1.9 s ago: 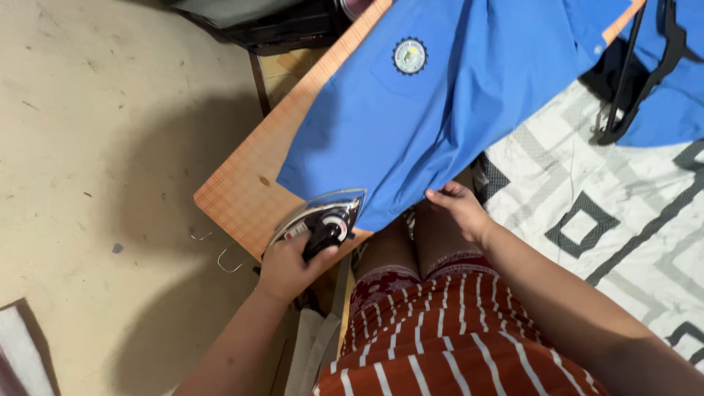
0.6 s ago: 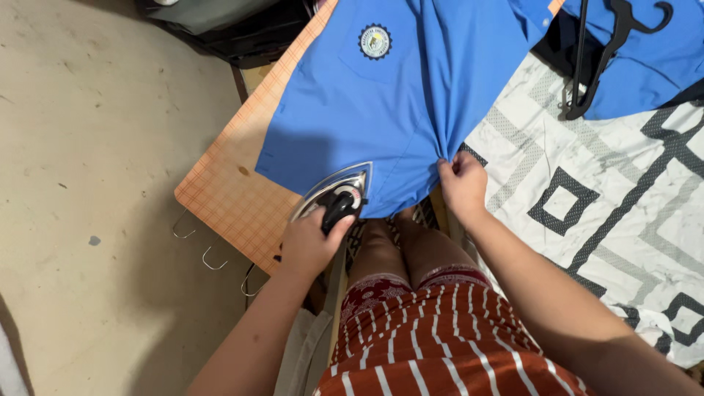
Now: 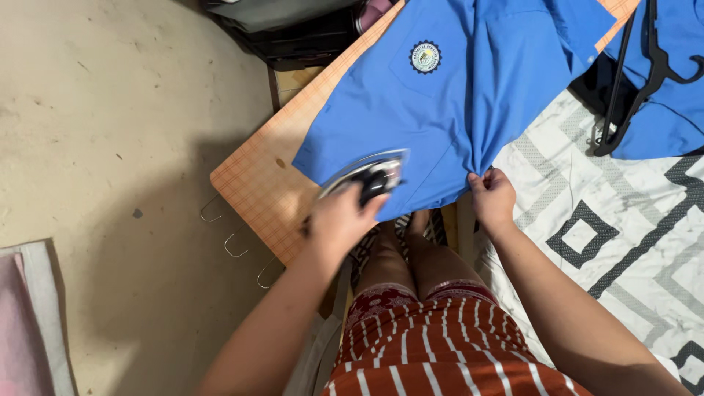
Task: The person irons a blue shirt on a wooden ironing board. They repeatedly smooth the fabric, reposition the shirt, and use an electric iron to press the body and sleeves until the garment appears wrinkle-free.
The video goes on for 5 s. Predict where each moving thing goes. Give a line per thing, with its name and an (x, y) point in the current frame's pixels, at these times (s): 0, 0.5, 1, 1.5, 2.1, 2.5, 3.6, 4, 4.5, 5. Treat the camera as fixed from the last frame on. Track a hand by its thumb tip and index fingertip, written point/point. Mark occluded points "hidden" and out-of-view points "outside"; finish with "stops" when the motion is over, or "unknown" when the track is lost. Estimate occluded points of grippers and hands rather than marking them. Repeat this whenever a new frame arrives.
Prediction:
black and silver electric iron: (361, 186) (388, 140) (337, 183) (374, 113) (189, 286) (171, 315) (196, 227) stops
blue shirt with round badge: (449, 99) (450, 93) (448, 93) (464, 84) (447, 70) (431, 62) (426, 108) (427, 116) (393, 71) (408, 85)
left hand: (386, 197)/(358, 201) (409, 148)/(382, 155) (347, 193)/(328, 195) (406, 125)/(378, 136) (228, 231)/(232, 247) (202, 255)/(209, 271) (317, 165)/(303, 185) (299, 195)/(294, 184) (211, 107)/(223, 100) (304, 153)/(305, 162)
right hand: (472, 176)/(479, 186) (468, 175)/(475, 186) (469, 173)/(474, 183) (466, 176)/(473, 186) (447, 169)/(462, 176) (471, 164)/(485, 171) outside (609, 1)/(586, 5) outside outside

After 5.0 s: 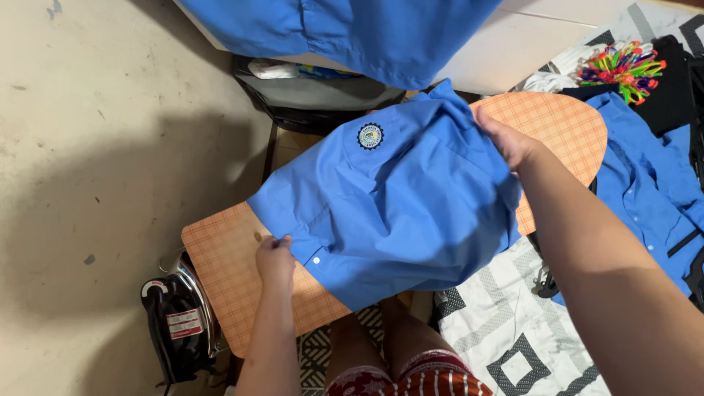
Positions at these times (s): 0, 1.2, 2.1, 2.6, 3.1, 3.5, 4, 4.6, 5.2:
blue shirt with round badge: (396, 198) (372, 194) (386, 213) (383, 206) (390, 202) stops
left hand: (288, 233)/(287, 241) (250, 231)/(214, 220) (265, 252)/(235, 247) (247, 208)/(233, 210) (268, 234)/(228, 207) (283, 235)/(239, 205) (257, 191)/(241, 199) (254, 188)/(255, 193) (275, 233)/(266, 240)
right hand: (481, 110)/(453, 130) (448, 104)/(440, 103) (492, 142)/(481, 144) (496, 137)/(515, 113) (436, 159)/(451, 123) (456, 142)/(456, 115) (427, 171)/(430, 165) (421, 174)/(425, 168) (422, 167)/(417, 139)

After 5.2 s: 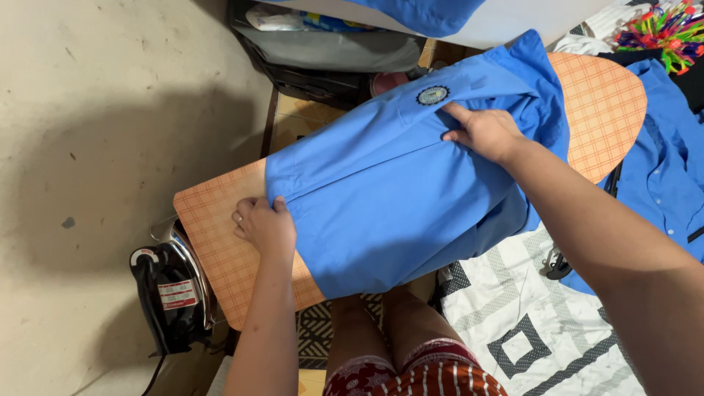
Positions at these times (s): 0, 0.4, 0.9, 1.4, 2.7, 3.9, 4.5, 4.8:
blue shirt with round badge: (409, 176) (407, 174) (409, 174) (408, 168) (409, 167) (426, 174) (417, 176) (417, 176)
left hand: (281, 201)/(271, 207) (265, 153)/(259, 158) (294, 190)/(283, 178) (333, 207)/(289, 184) (368, 198)/(327, 168) (520, 144)/(504, 101) (350, 205)/(312, 177) (302, 225)/(248, 209)
right hand: (447, 139)/(444, 107) (436, 133)/(451, 104) (450, 115)/(469, 98) (486, 127)/(488, 103) (518, 105)/(533, 94) (526, 101)/(558, 58) (437, 172)/(456, 125) (394, 184)/(409, 128)

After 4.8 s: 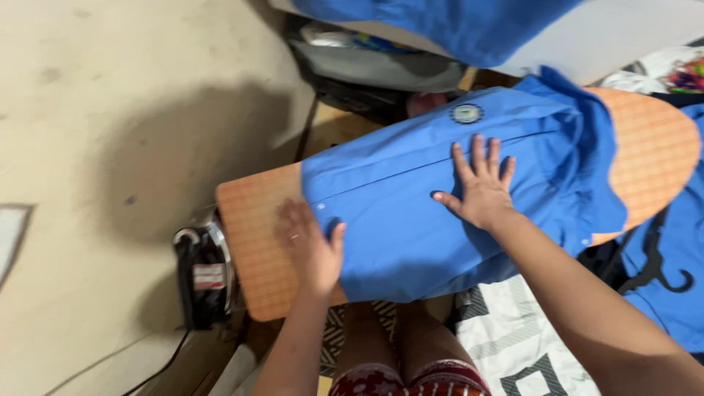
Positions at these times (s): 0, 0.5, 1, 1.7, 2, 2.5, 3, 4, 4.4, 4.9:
black and silver electric iron: (206, 272) (204, 264) (263, 274) (288, 197) (339, 242) (369, 245) (430, 224) (452, 223) (489, 197) (416, 217)
blue shirt with round badge: (445, 192) (445, 192) (445, 192) (445, 192) (445, 192) (445, 192) (461, 239) (475, 242) stops
left hand: (340, 224)/(294, 201) (204, 260)/(194, 275) (258, 276)/(251, 282) (282, 182)/(268, 177) (325, 258)/(312, 249) (362, 262)/(352, 248) (427, 232)/(412, 224) (448, 233)/(427, 221) (491, 201)/(468, 189) (415, 216)/(397, 209)
right hand: (433, 198)/(456, 146) (389, 197)/(404, 150) (406, 260)/(430, 196) (409, 264)/(432, 200) (432, 230)/(445, 193) (469, 200)/(461, 176) (552, 172)/(599, 154) (568, 169)/(567, 159) (565, 164)/(567, 153) (555, 138)/(572, 143)

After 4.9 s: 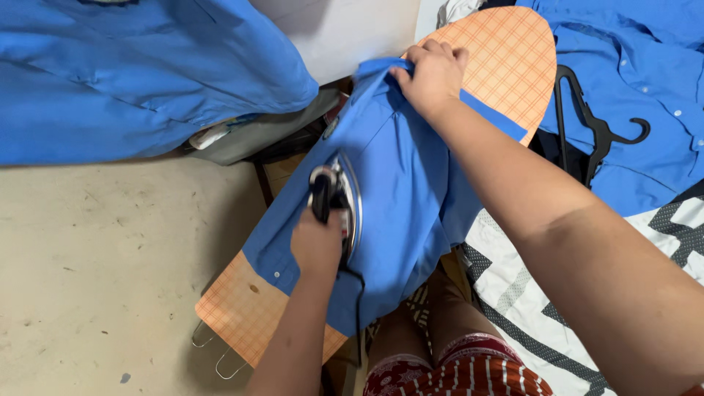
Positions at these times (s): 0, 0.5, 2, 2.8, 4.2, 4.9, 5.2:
black and silver electric iron: (336, 211) (338, 198) (313, 190) (304, 200) (267, 296) (274, 289) (240, 331)
blue shirt with round badge: (383, 198) (372, 187) (358, 180) (362, 179) (359, 174) (372, 169) (381, 168)
left hand: (335, 210)/(321, 214) (346, 207)/(328, 213) (331, 187)/(315, 194) (328, 195)/(313, 200) (314, 287)/(299, 280) (320, 286)/(308, 273) (274, 331)/(253, 319)
right hand: (392, 70)/(409, 63) (385, 54)/(399, 56) (380, 54)/(394, 51) (405, 67)/(357, 52) (396, 66)/(371, 36) (409, 76)/(392, 22) (411, 66)/(443, 17)

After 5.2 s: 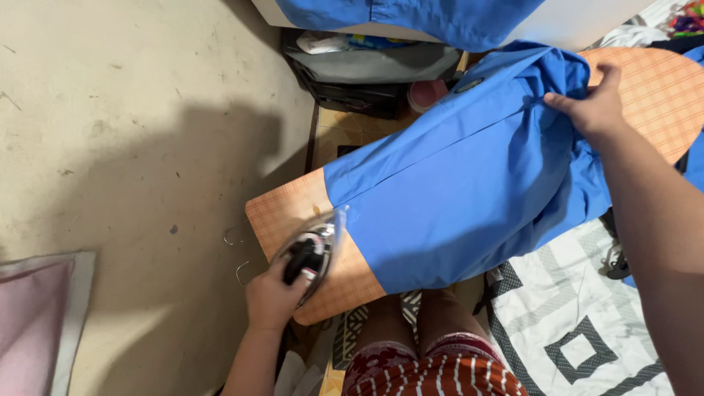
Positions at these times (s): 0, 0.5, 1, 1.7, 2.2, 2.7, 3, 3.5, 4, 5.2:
black and silver electric iron: (309, 255) (282, 229) (266, 241) (266, 241) (266, 241) (266, 241) (271, 236) (307, 239) (329, 220) (347, 197)
blue shirt with round badge: (468, 176) (470, 176) (462, 178) (466, 173) (455, 175) (469, 168) (469, 168) (469, 168) (477, 170) (481, 179)
left hand: (305, 271)/(289, 252) (283, 236)/(248, 228) (345, 212)/(325, 206) (338, 230)/(337, 235) (322, 163)/(308, 144) (299, 188)/(289, 166) (262, 214)/(234, 216) (317, 256)/(285, 239) (345, 238)/(313, 216) (357, 225)/(334, 197)
right hand: (551, 99)/(603, 69) (559, 113)/(562, 105) (555, 99)/(557, 88) (576, 125)/(575, 117) (564, 123)/(596, 88) (400, 195)/(394, 175) (402, 192)/(391, 164) (400, 171)/(388, 151) (379, 153)/(375, 148) (574, 112)/(602, 97)

